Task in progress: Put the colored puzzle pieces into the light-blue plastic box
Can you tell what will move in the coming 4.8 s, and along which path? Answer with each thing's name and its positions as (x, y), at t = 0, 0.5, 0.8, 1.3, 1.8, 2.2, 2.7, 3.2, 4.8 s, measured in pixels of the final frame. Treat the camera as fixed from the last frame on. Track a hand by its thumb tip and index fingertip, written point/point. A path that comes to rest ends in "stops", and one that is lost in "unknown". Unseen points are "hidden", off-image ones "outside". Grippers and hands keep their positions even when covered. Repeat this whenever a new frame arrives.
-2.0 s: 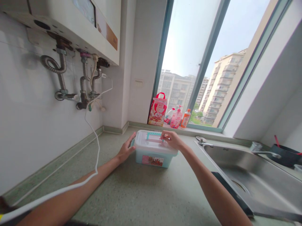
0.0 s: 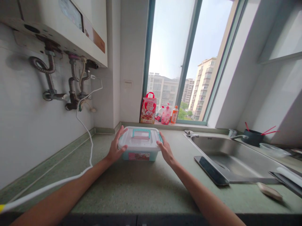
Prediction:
light-blue plastic box: (140, 151) (140, 152) (139, 149) (159, 138) (180, 137) (180, 138) (180, 138) (181, 137) (135, 158)
white box lid with teal handle: (140, 137) (140, 138) (140, 136) (160, 129) (181, 128) (181, 129) (181, 129) (181, 129) (136, 143)
left hand: (128, 144)/(122, 127) (126, 143)/(127, 131) (122, 136)/(122, 130) (128, 143)/(125, 135) (130, 150)/(128, 141) (132, 154)/(129, 145) (132, 153)/(129, 145) (132, 153)/(129, 145) (120, 134)/(129, 133)
right hand: (157, 141)/(158, 132) (158, 139)/(154, 135) (155, 147)/(151, 140) (164, 138)/(163, 134) (179, 136)/(179, 129) (155, 151)/(154, 147) (159, 147)/(156, 139) (177, 137)/(183, 132) (155, 150)/(159, 150)

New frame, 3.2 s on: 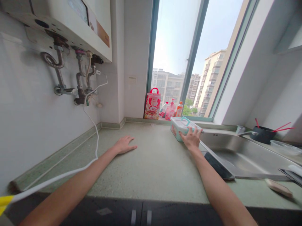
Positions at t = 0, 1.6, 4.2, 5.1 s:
light-blue plastic box: (185, 132) (140, 150) (144, 152) (145, 150)
white box lid with teal handle: (186, 124) (141, 136) (181, 126) (177, 126)
left hand: (137, 146)/(134, 139) (126, 128)/(133, 127) (128, 134)/(124, 138) (128, 132)/(125, 136)
right hand: (181, 132)/(188, 127) (160, 144)/(164, 144) (177, 133)/(180, 127) (174, 133)/(177, 127)

